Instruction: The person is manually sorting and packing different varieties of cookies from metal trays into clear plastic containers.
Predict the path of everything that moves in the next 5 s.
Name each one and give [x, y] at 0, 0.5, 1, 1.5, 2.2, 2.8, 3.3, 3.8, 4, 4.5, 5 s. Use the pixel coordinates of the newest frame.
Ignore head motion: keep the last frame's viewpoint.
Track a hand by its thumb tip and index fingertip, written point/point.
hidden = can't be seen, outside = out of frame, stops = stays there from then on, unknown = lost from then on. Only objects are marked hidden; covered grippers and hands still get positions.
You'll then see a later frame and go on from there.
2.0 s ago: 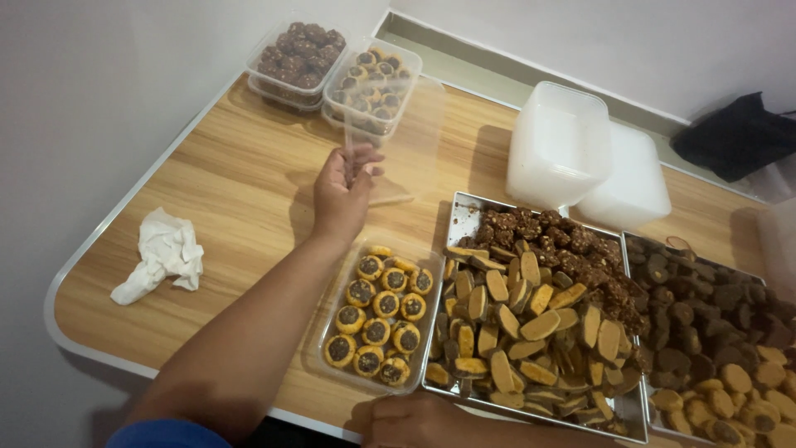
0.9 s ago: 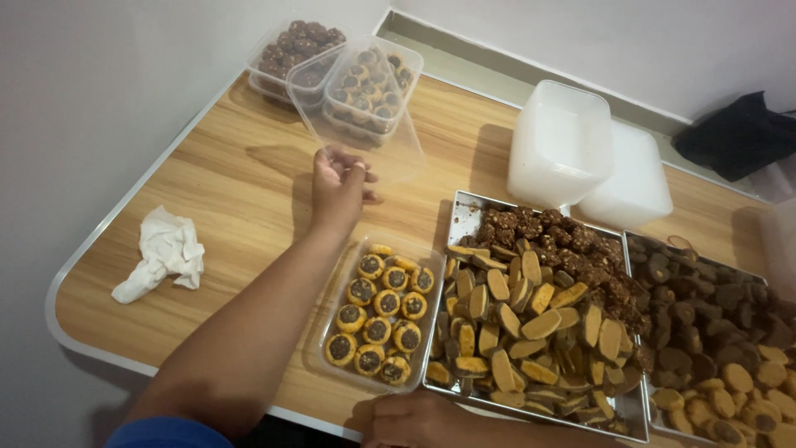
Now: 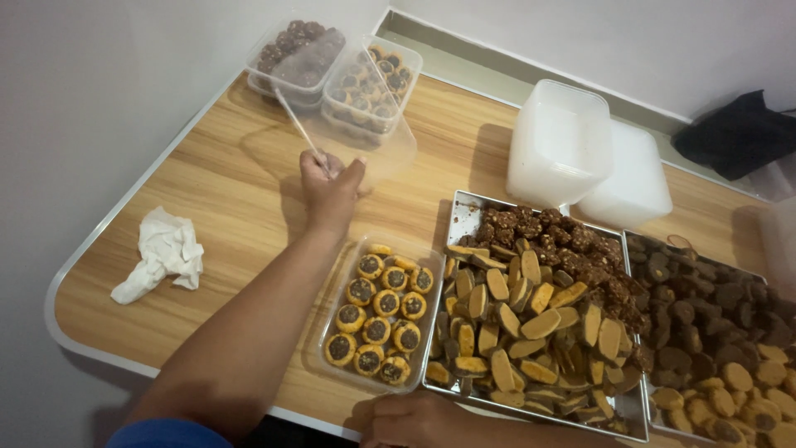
clear plastic lid: [345, 109] [360, 122] [356, 116] [349, 119] [337, 124] [344, 118] [377, 131] [434, 162] [435, 162] [432, 156] [422, 169]
left hand: [360, 159]/[331, 166] [361, 159]/[354, 153] [368, 171]/[348, 161] [353, 166]/[352, 163] [371, 165]/[341, 162] [372, 171]/[346, 162] [359, 154]/[366, 168] [385, 182]/[392, 181] [382, 179]/[391, 178] [383, 181]/[388, 175] [394, 182]/[383, 185]
right hand: [372, 426]/[348, 432] outside/[351, 440] [376, 444]/[351, 433] [376, 429]/[351, 430] [373, 428]/[349, 429] [376, 425]/[360, 431] [374, 430]/[353, 429] outside/[369, 446] [381, 447]/[361, 441] [375, 430]/[355, 427] outside/[362, 443]

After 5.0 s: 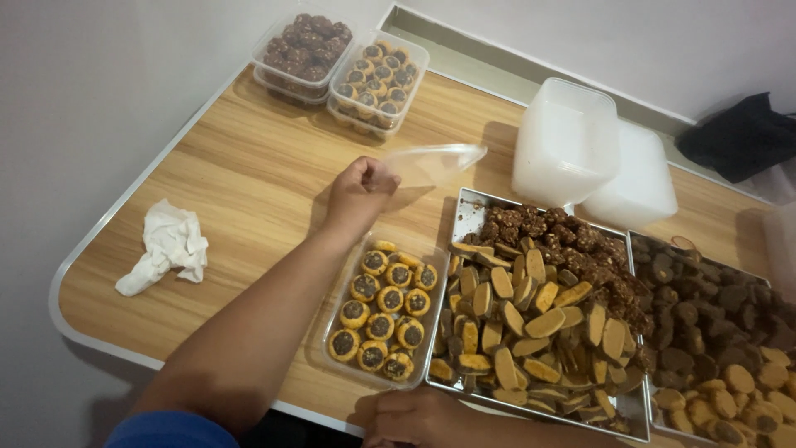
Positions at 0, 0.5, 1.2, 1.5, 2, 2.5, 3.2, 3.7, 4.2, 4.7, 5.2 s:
clear plastic lid: [425, 165] [426, 154] [425, 154] [425, 151] [423, 151] [423, 150] [425, 150] [426, 150] [419, 141] [421, 140] [436, 148]
right hand: [373, 447]/[362, 438] [372, 446]/[364, 444] [376, 443]/[366, 439] [376, 423]/[367, 434] outside/[367, 443] [375, 425]/[356, 425] [375, 447]/[366, 438] [373, 447]/[367, 440] [375, 422]/[366, 433] [376, 424]/[354, 422] [380, 437]/[371, 440]

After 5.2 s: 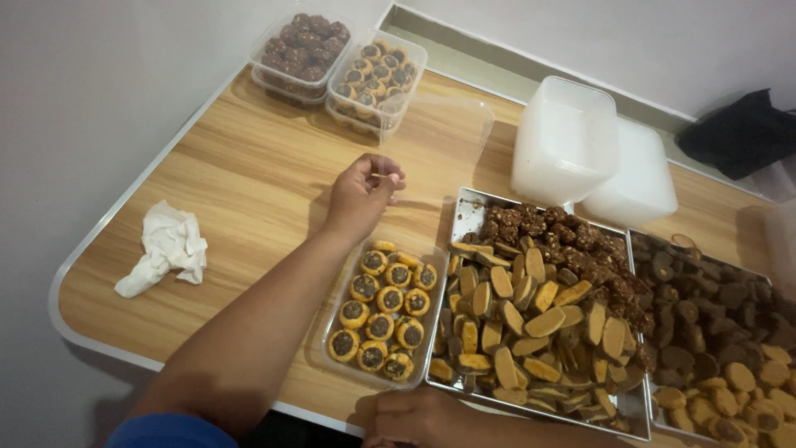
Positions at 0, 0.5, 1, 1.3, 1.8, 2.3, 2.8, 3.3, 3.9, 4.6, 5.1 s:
clear plastic lid: [434, 147] [435, 150] [436, 151] [435, 153] [444, 158] [444, 158] [389, 108] [344, 270] [386, 301] [402, 304] [353, 308]
clear container of round chocolate-centred cookies: [382, 311] [382, 311] [382, 311] [382, 311] [382, 311] [382, 311] [382, 311] [382, 311] [382, 311] [397, 309] [350, 313]
left hand: [394, 176]/[395, 172] [393, 176]/[396, 172] [392, 176]/[397, 172] [391, 175]/[396, 171] [394, 177]/[400, 173] [391, 176]/[398, 173] [357, 142]/[361, 151] [300, 257]/[299, 288] [338, 295]/[319, 324] [465, 311]/[446, 237] [411, 315]/[398, 242]
right hand: [379, 437]/[370, 440] [382, 435]/[369, 436] [376, 428]/[365, 433] outside/[363, 444] outside/[365, 442] [375, 447]/[365, 444] outside outside outside outside outside

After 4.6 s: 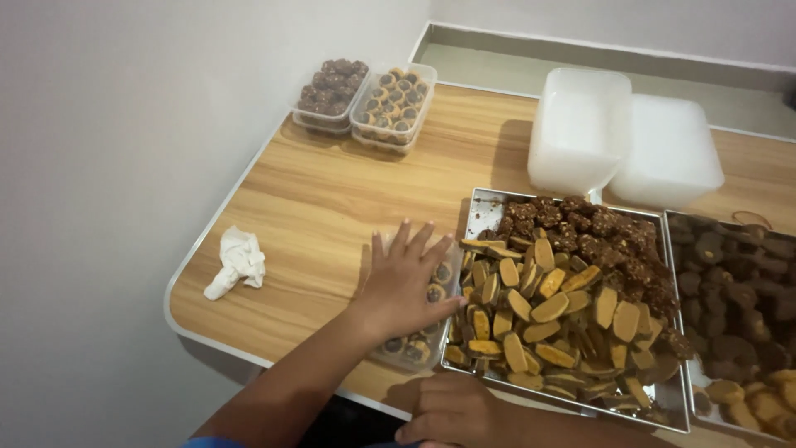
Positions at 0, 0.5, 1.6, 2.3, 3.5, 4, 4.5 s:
clear plastic lid: [413, 296] [374, 303] [371, 304] [365, 310] [401, 213] [441, 169] [452, 137]
clear container of round chocolate-centred cookies: [413, 302] [374, 308] [372, 309] [367, 315] [402, 218] [440, 174] [452, 142]
left hand: [470, 301]/[453, 234] [425, 307]/[413, 243] [425, 293]/[415, 247] [361, 277]/[355, 234] [413, 271]/[413, 261] [433, 223]/[447, 208] [424, 196]/[453, 177]
right hand: [419, 443]/[399, 436] [418, 441]/[399, 432] [395, 426]/[376, 400] [390, 431]/[374, 395] [395, 436]/[378, 403] [400, 415]/[379, 395] [405, 414]/[379, 395]

